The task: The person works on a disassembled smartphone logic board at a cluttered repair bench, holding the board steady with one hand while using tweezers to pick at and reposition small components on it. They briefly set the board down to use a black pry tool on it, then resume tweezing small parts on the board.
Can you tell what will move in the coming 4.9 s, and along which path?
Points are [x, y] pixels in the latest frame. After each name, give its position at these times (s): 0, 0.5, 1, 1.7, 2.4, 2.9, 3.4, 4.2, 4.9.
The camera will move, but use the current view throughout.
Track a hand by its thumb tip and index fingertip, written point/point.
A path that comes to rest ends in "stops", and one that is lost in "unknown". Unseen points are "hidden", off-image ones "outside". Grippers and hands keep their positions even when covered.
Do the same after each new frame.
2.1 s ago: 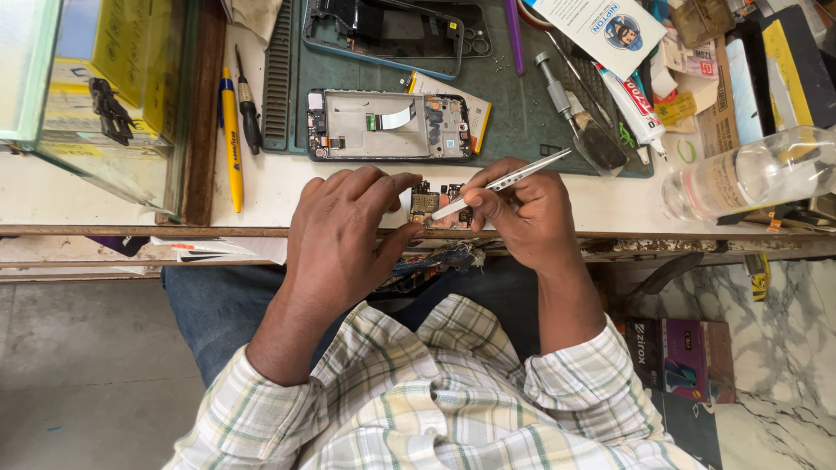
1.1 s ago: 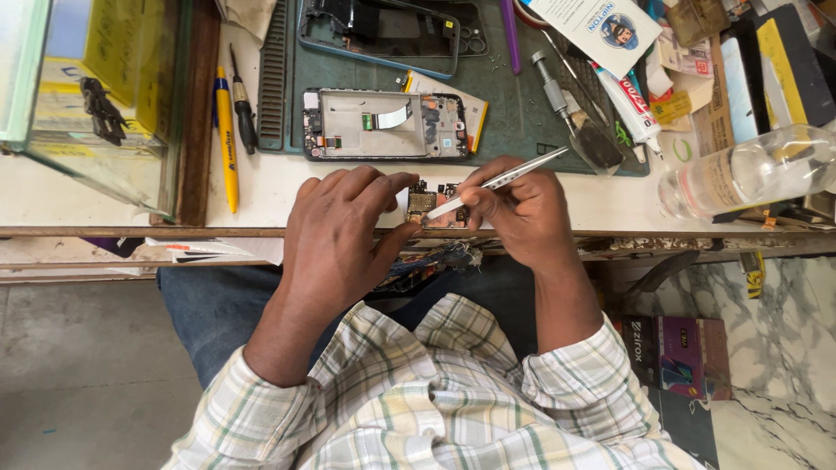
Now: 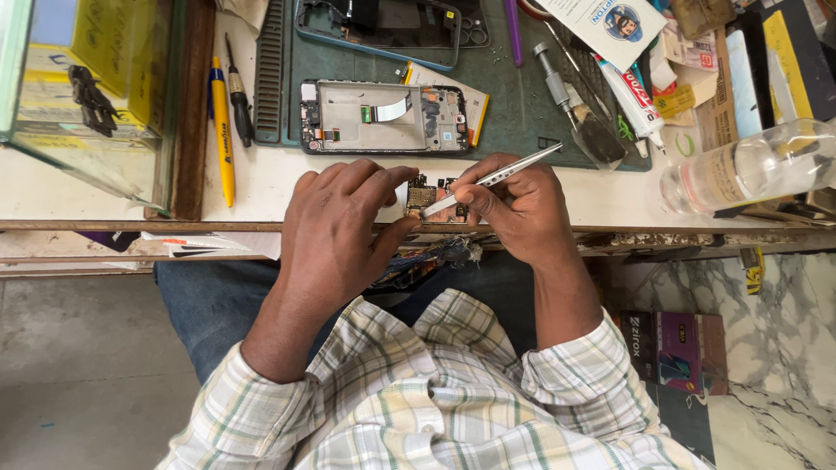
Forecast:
silver tweezers: [492, 179] [491, 181] [495, 179] [498, 177] [495, 195] [494, 200] [498, 203] [492, 201] [503, 197]
left hand: [414, 225]/[409, 172] [416, 224]/[410, 170] [415, 226]/[410, 173] [413, 224]/[409, 172] [419, 224]/[405, 160] [425, 246]/[403, 143] [428, 249]/[408, 141] [432, 269]/[411, 144] [429, 262]/[409, 145]
right hand: [463, 193]/[459, 189] [461, 194]/[458, 191] [468, 191]/[464, 190] [472, 189]/[469, 189] [465, 214]/[465, 206] [459, 219]/[461, 213] [476, 223]/[467, 214] [461, 223]/[460, 213] [473, 215]/[478, 226]

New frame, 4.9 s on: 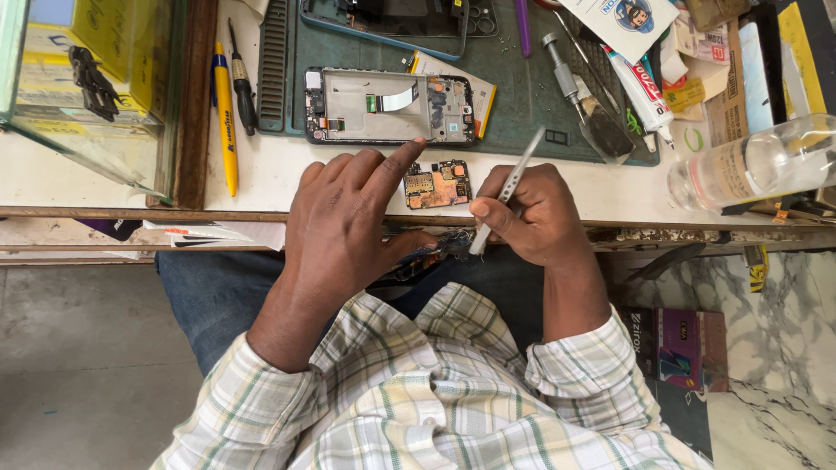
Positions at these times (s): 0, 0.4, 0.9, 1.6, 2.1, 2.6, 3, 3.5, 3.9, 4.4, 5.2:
silver tweezers: [508, 191] [511, 189] [518, 184] [506, 197] [502, 196] [531, 184] [549, 179] [550, 169] [546, 170] [543, 163] [504, 177]
left hand: [433, 256]/[414, 136] [419, 243]/[420, 144] [379, 224]/[413, 140] [386, 223]/[413, 170] [386, 226]/[404, 182] [391, 225]/[399, 190] [417, 253]/[404, 232] [417, 221]/[397, 163] [407, 217]/[400, 153] [411, 216]/[402, 164] [413, 218]/[413, 164]
right hand: [477, 208]/[482, 220] [478, 207]/[483, 214] [482, 203]/[482, 201] [468, 217]/[465, 202] [465, 215]/[464, 203] [497, 202]/[487, 193] [519, 186]/[510, 181] [520, 172]/[511, 171] [509, 178]/[503, 171] [497, 177]/[501, 160] [466, 196]/[465, 184]

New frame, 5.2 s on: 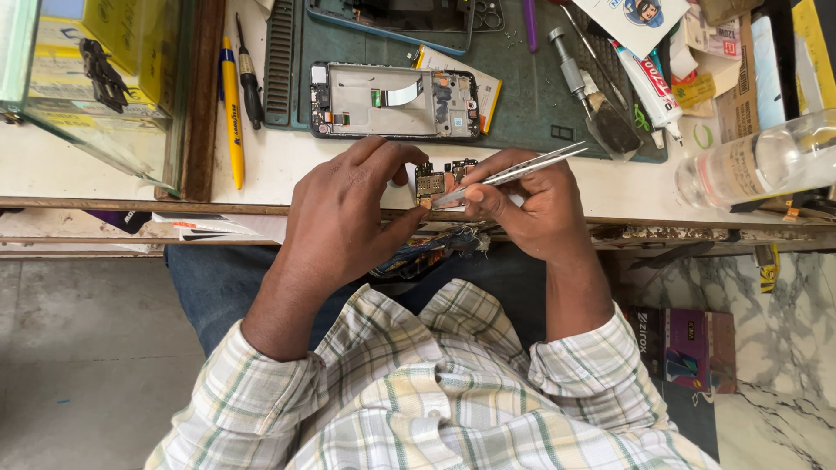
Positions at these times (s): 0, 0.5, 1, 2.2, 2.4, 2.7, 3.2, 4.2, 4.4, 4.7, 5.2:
silver tweezers: [509, 174] [506, 178] [505, 178] [508, 176] [534, 160] [528, 155] [517, 159] [533, 153] [533, 154] [527, 156] [522, 157]
right hand: [471, 192]/[470, 180] [468, 196]/[466, 186] [469, 197]/[466, 187] [472, 194]/[473, 185] [499, 169]/[497, 174] [498, 166]/[492, 174] [483, 176]/[485, 181] [501, 164]/[497, 174] [504, 162]/[497, 178] [496, 167]/[491, 181] [493, 169]/[489, 181]

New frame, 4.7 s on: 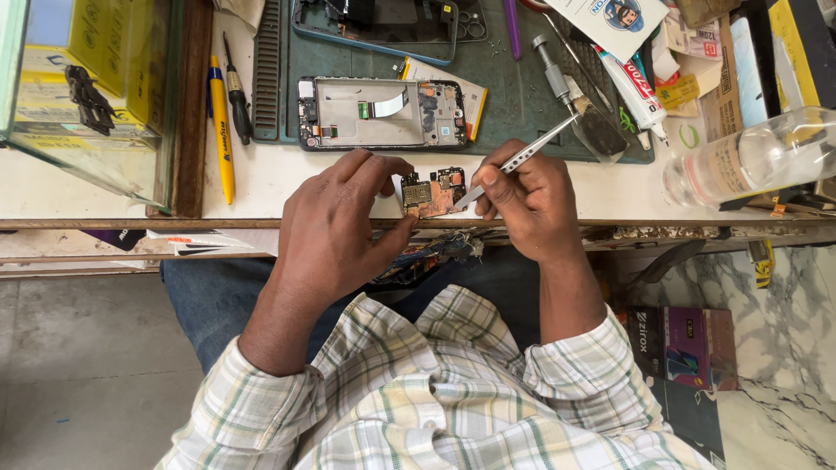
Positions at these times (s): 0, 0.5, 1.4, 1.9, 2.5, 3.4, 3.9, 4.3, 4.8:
silver tweezers: [516, 161] [512, 162] [510, 169] [509, 169] [512, 168] [495, 183] [491, 181] [499, 181] [524, 172]
right hand: [486, 173]/[482, 187] [483, 175]/[480, 186] [477, 183]/[473, 188] [472, 187]/[472, 191] [476, 182]/[473, 186] [457, 203]/[459, 192] [452, 203]/[455, 191] [461, 199]/[461, 187] [488, 184]/[485, 185]

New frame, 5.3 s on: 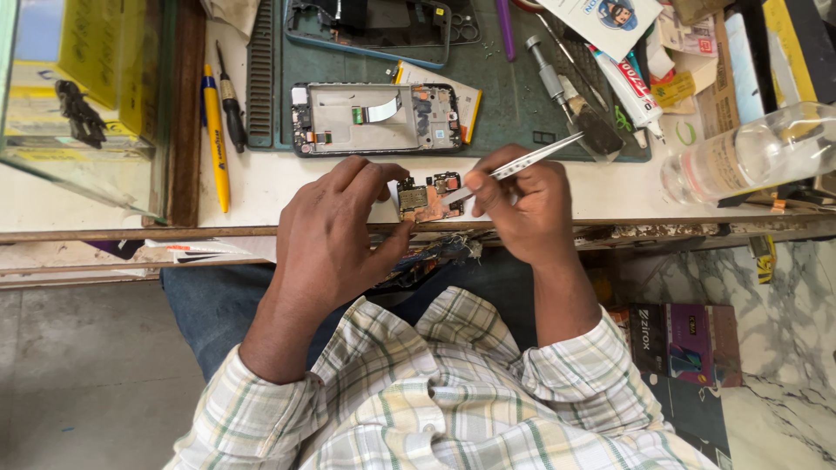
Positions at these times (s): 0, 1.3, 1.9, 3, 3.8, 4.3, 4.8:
silver tweezers: [512, 167] [501, 183] [550, 161] [558, 109] [532, 124] stops
white Nipton box: [601, 13] [601, 13] [601, 13] [601, 13] [601, 13] [578, 4] [572, 15]
right hand: [468, 179]/[475, 185] [459, 199]/[463, 195] [525, 160]/[509, 173] [547, 133]/[561, 105] [621, 73]/[639, 67] [647, 52]/[649, 40] [725, 55]/[749, 30]

